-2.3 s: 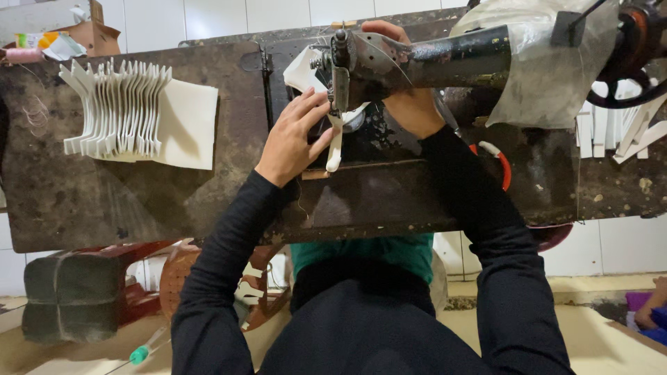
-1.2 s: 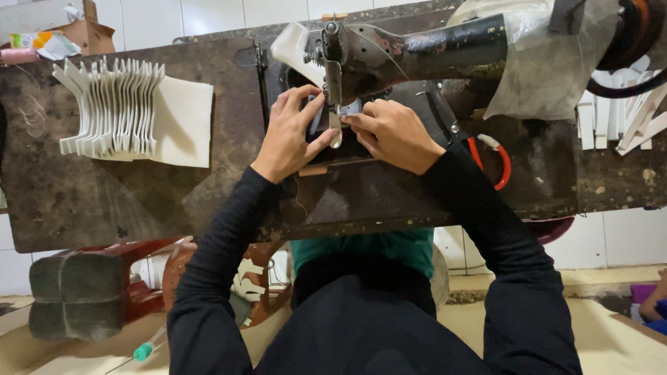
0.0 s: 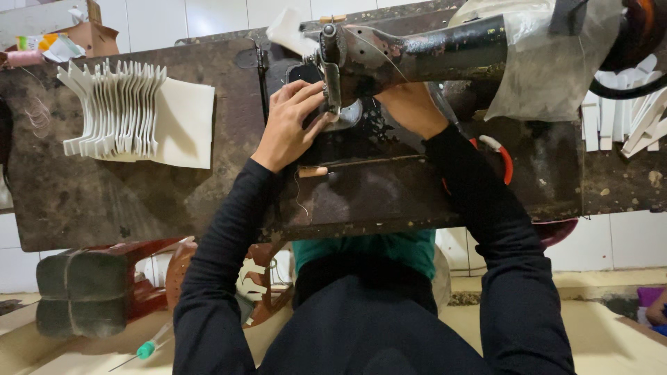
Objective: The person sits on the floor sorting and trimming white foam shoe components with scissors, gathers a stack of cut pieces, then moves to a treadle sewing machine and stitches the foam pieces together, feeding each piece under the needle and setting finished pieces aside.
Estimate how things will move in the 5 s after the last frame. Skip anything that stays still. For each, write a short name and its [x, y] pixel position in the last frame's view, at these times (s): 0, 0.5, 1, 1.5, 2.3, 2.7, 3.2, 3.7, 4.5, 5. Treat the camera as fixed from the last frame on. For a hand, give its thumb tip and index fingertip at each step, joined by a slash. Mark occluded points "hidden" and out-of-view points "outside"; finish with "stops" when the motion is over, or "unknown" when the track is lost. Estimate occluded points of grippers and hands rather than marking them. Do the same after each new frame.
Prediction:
white Y-shaped foam shoe piece: [310, 54] [286, 65] [261, 126] [281, 158] [312, 178] [327, 182] [346, 171] [346, 157] [347, 136] [346, 122]
left hand: [329, 116]/[329, 93] [328, 118]/[325, 100] [325, 131]/[318, 108] [326, 142]/[324, 119] [334, 137]/[333, 127] [343, 143]/[337, 123] [337, 153]/[336, 124] [335, 149]/[331, 122] [332, 127]/[317, 95] [331, 116]/[318, 88]
right hand: [375, 93]/[376, 85] [371, 89]/[373, 93] [371, 90]/[370, 87] [371, 91]/[374, 93] [366, 86]/[364, 71] [368, 86]/[369, 79] [359, 129]/[347, 117] [359, 130]/[347, 120] [398, 131]/[387, 119] [642, 37]/outside

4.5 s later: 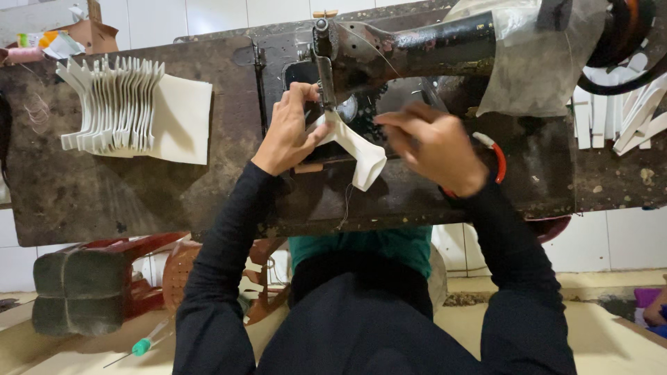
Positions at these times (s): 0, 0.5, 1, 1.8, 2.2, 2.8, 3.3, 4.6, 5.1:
white Y-shaped foam shoe piece: [342, 133] [341, 120] [340, 115] [341, 112] [346, 109] [315, 154] [299, 136] [286, 111] [295, 111]
black spoked sewing machine handwheel: [627, 29] [628, 27] [631, 23] [638, 15] [648, 8] [642, 3] [640, 14] stops
left hand: [328, 125]/[312, 94] [327, 114]/[314, 87] [322, 112]/[307, 94] [325, 114]/[312, 102] [328, 108]/[317, 102] [294, 159]/[283, 158] [299, 132]/[286, 114] [335, 137]/[330, 127] [332, 146]/[329, 136]
right hand: [391, 128]/[380, 116] [627, 36]/[654, 16] unknown

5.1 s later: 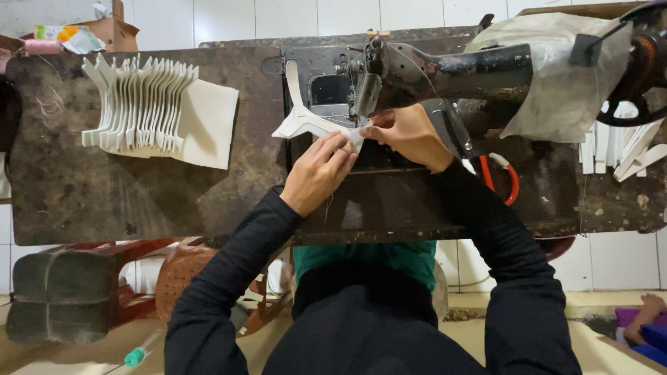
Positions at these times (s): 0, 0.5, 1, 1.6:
white Y-shaped foam shoe piece: [315, 124] [314, 120] [314, 107] [328, 83]
left hand: [351, 160]/[349, 150] [350, 159]/[357, 131] [345, 152]/[359, 121] [333, 141]/[341, 131]
right hand: [366, 132]/[375, 129] [364, 136]/[378, 130] outside [379, 92]/[376, 72]

